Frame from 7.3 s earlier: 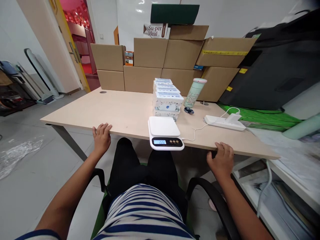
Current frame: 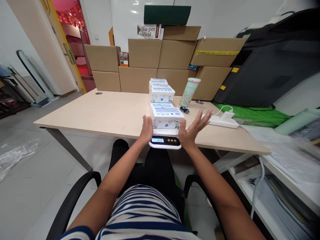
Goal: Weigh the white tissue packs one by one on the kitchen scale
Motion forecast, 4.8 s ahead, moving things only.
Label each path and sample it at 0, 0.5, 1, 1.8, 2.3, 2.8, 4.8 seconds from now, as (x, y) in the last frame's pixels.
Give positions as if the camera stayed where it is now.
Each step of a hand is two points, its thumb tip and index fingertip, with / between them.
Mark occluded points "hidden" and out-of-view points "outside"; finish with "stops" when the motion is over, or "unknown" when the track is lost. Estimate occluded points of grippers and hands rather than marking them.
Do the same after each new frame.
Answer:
white tissue pack: (167, 117) (165, 116) (123, 120) (139, 94) (140, 92) stops
white tissue pack: hidden hidden hidden (159, 109) (159, 109) (159, 109) (166, 120)
right hand: (182, 120)/(199, 108) (168, 113)/(174, 103) (141, 115)/(140, 111) (190, 101)/(195, 97) (194, 103)/(202, 95) unknown

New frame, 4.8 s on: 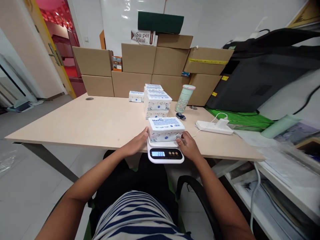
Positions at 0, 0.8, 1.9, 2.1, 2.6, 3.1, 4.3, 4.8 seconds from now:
left hand: (148, 131)/(149, 124) (146, 131)/(149, 128) (143, 129)/(149, 128) (142, 129)/(149, 128) (137, 126)/(147, 126) (133, 126)/(143, 125) (135, 126)/(144, 124) (138, 127)/(140, 120)
right hand: (176, 138)/(175, 136) (180, 140)/(176, 137) (182, 140)/(175, 138) (182, 140)/(175, 138) (183, 140)/(176, 139) (183, 140)/(176, 139) (185, 145)/(188, 135) (201, 158)/(222, 153)

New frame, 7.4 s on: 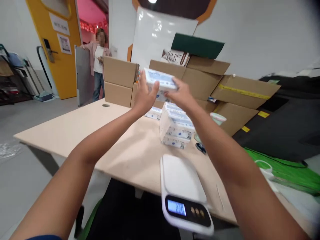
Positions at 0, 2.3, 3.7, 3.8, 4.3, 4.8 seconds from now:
white tissue pack: (160, 85) (165, 109) stops
white tissue pack: (179, 128) (192, 161) (194, 158) stops
right hand: (164, 92)/(170, 78) (214, 169)/(202, 157) (241, 189)/(230, 169) (241, 189)/(230, 169) (238, 188)/(229, 170) (238, 188)/(229, 171)

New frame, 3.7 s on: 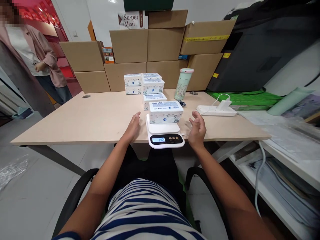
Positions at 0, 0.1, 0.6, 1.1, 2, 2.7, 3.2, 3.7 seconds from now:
white tissue pack: (166, 112) (166, 112) (166, 112) (166, 112) (166, 112) (166, 112) (166, 112) (155, 112)
left hand: (137, 114)/(141, 112) (137, 114)/(141, 112) (137, 113)/(141, 112) (137, 113)/(141, 112) (137, 114)/(141, 112) (138, 113)/(141, 112) (133, 111)/(132, 110) (141, 120)/(141, 113)
right hand: (197, 118)/(193, 110) (197, 119)/(193, 110) (196, 119)/(192, 111) (196, 119)/(192, 112) (195, 119)/(192, 112) (196, 119)/(192, 111) (203, 116)/(210, 110) (175, 128)/(169, 115)

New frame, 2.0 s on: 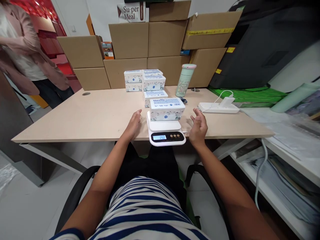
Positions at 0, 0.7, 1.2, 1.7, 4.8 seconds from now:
white tissue pack: (167, 109) (167, 109) (167, 109) (155, 109) (131, 88)
left hand: (138, 111)/(142, 109) (138, 111)/(142, 109) (134, 108)/(132, 107) (142, 118)/(141, 110) (147, 89)/(144, 91)
right hand: (197, 116)/(193, 109) (198, 116)/(193, 108) (205, 113)/(212, 107) (176, 125)/(170, 112) (163, 93)/(161, 91)

